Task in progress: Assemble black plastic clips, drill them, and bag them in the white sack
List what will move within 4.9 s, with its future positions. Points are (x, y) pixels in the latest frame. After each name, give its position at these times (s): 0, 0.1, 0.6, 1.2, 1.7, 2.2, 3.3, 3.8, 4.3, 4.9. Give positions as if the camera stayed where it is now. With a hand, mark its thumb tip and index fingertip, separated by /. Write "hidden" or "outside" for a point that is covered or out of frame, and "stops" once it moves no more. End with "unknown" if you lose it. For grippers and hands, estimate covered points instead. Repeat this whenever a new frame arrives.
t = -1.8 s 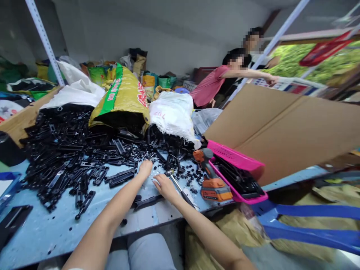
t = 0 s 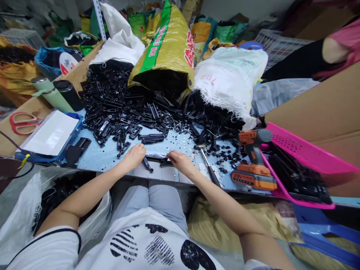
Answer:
black plastic clip assembly: (156, 158) (157, 157) (164, 162) (167, 160) (162, 166) (158, 161) (158, 140) (151, 139) stops
black plastic clip body: hidden hidden hidden hidden hidden hidden (153, 106) (163, 138) (155, 152) (155, 154)
slotted black plastic lever: hidden hidden hidden hidden hidden hidden hidden (119, 139) (145, 151) (144, 155)
left hand: (140, 151)/(144, 154) (143, 153)/(146, 155) (153, 165)/(149, 168) (163, 164)/(165, 152) (160, 157)/(155, 160) (155, 154)/(145, 158) (155, 138)/(154, 130) (130, 134)/(127, 131) (147, 151)/(148, 145) (148, 155)/(149, 148)
right hand: (169, 156)/(167, 157) (169, 157)/(166, 157) (148, 160)/(144, 153) (173, 166)/(172, 155) (169, 168)/(175, 164) (167, 164)/(175, 160) (154, 111)/(156, 104) (161, 140)/(161, 134) (159, 157)/(157, 150) (156, 155)/(152, 147)

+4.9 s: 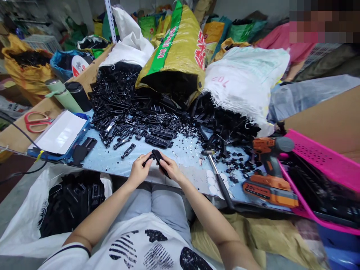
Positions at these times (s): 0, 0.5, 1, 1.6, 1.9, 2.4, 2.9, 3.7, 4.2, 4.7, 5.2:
black plastic clip body: (159, 159) (156, 158) (164, 165) (155, 164) (153, 165) (152, 164) (161, 165) (161, 165) (160, 166) (166, 169) (173, 210)
slotted black plastic lever: (148, 159) (151, 168) (154, 176) hidden hidden hidden (153, 173) (150, 170) (152, 173) hidden hidden
long black plastic clip base: hidden hidden (228, 144) (178, 174) (176, 171) (178, 167) (185, 165) (182, 173) (182, 173) (175, 171) (194, 205)
left hand: (152, 160)/(153, 152) (151, 159)/(153, 151) (160, 165)/(164, 160) (163, 167)/(165, 163) (169, 178)/(167, 163) (170, 179)/(168, 166) (181, 125)/(182, 125) (148, 157)/(146, 158) (148, 166)/(151, 159) (165, 180)/(169, 166) (164, 196)/(166, 200)
right hand: (160, 160)/(156, 151) (157, 166)/(155, 153) (222, 144)/(231, 140) (176, 179)/(178, 174) (173, 177)/(177, 174) (175, 173)/(179, 171) (182, 172)/(181, 166) (192, 139)/(192, 136) (175, 164)/(174, 167) (174, 176)/(171, 167) (202, 215)/(192, 204)

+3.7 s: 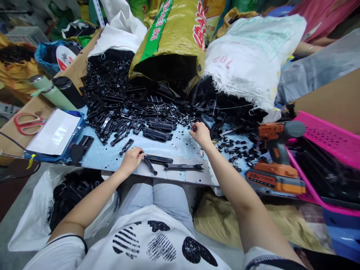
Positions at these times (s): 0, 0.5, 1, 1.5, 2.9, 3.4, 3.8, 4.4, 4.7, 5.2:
black plastic clip body: (159, 159) (160, 160) (165, 163) (171, 207) (161, 148) (162, 155) (158, 143) (153, 144) stops
black plastic clip body: hidden hidden hidden hidden hidden hidden (166, 93) (171, 121) (174, 158) (169, 167)
slotted black plastic lever: (127, 147) (127, 147) (127, 147) (127, 147) (127, 147) (127, 147) (127, 147) (128, 142) (143, 154) (152, 161)
long black plastic clip base: (184, 167) (184, 167) (173, 166) (188, 210) hidden hidden hidden hidden hidden hidden
left hand: (145, 153)/(144, 153) (147, 161)/(149, 154) (164, 174)/(168, 159) (159, 195)/(164, 198) (168, 152)/(162, 133) (163, 160)/(160, 142) (167, 146)/(163, 130) (130, 145)/(129, 143) (146, 157)/(144, 151) (154, 162)/(155, 154)
right hand: (192, 130)/(192, 127) (174, 158)/(173, 161) (174, 170)/(171, 161) (201, 214)/(192, 200) (161, 117)/(160, 113) (151, 133)/(149, 131) (164, 100)/(166, 94) (164, 130)/(165, 122) (176, 161)/(182, 149) (166, 159)/(162, 150)

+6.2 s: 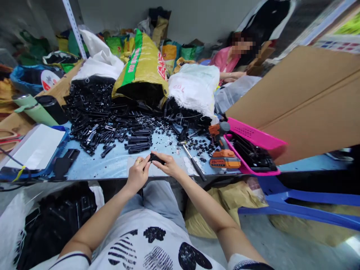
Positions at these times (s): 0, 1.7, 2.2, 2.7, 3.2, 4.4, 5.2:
small metal hammer: (193, 160) (193, 160) (193, 160) (193, 160) (193, 160) (193, 160) (173, 162)
black plastic clip body: (157, 159) (143, 162) (139, 163) (139, 162) (139, 161) (140, 157) (140, 157)
long black plastic clip base: hidden (184, 136) (156, 171) (156, 167) (156, 164) (164, 160) (158, 160)
left hand: (147, 163)/(150, 155) (142, 162)/(144, 158) (149, 162)/(151, 158) (155, 170)/(151, 158) (153, 169)/(149, 156) (171, 172)/(167, 158) (174, 177)/(169, 160)
right hand: (154, 163)/(150, 152) (182, 130)/(185, 130) (164, 170)/(162, 167) (161, 167)/(164, 165) (161, 163)/(165, 160) (169, 155)/(172, 152) (172, 161)/(172, 164)

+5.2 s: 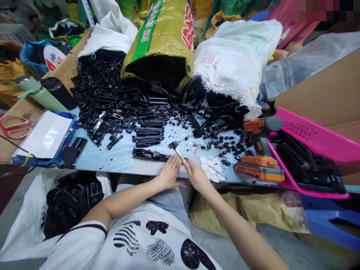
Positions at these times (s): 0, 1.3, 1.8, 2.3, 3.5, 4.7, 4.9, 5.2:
small metal hammer: (186, 163) (205, 158) (204, 164) (200, 163) stops
black plastic clip body: (147, 154) (154, 159) (154, 159) (155, 159) (163, 164) (161, 171) (160, 171) (150, 155)
long black plastic clip base: (168, 159) (176, 166) (176, 166) (176, 166) (174, 166) hidden hidden hidden
left hand: (185, 183)/(181, 161) (185, 140)/(188, 140) (140, 153)/(139, 151) (142, 154)/(142, 152) (162, 165)/(156, 161) (163, 189)/(162, 161) (164, 184)/(159, 164) (157, 160)/(153, 143)
right hand: (185, 165)/(184, 167) (201, 152)/(200, 151) (198, 146)/(196, 144) (167, 157)/(168, 158) (172, 170)/(182, 166) (163, 150)/(160, 139) (161, 140)/(161, 132) (148, 135)/(149, 125)

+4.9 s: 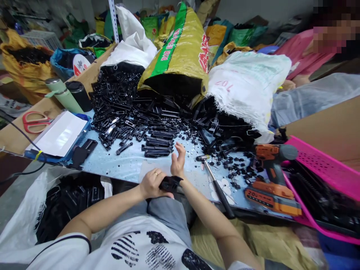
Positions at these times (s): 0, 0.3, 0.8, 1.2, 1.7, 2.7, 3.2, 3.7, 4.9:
black plastic clip body: (170, 184) (158, 165) (154, 160) stops
black plastic clip body: hidden hidden hidden (168, 104) (175, 161) (171, 171) (164, 174) (161, 172) (156, 172)
slotted black plastic lever: (124, 149) (124, 149) (124, 149) (124, 149) (137, 155) (161, 168) hidden hidden hidden
long black plastic clip base: hidden hidden hidden hidden hidden hidden hidden (226, 147) (176, 181)
left hand: (175, 198)/(170, 175) (165, 170)/(163, 153) (154, 158)/(153, 146) (121, 153)/(118, 149) (137, 157)/(137, 151) (163, 170)/(165, 160) (155, 177)/(158, 165) (157, 173)/(164, 170) (174, 188)/(171, 171)
right hand: (173, 152)/(173, 143) (158, 143)/(159, 134) (164, 125)/(166, 116) (167, 112)/(167, 105) (177, 162)/(177, 151) (170, 177)/(167, 162) (197, 150)/(197, 143) (226, 141)/(225, 140) (182, 186)/(184, 182)

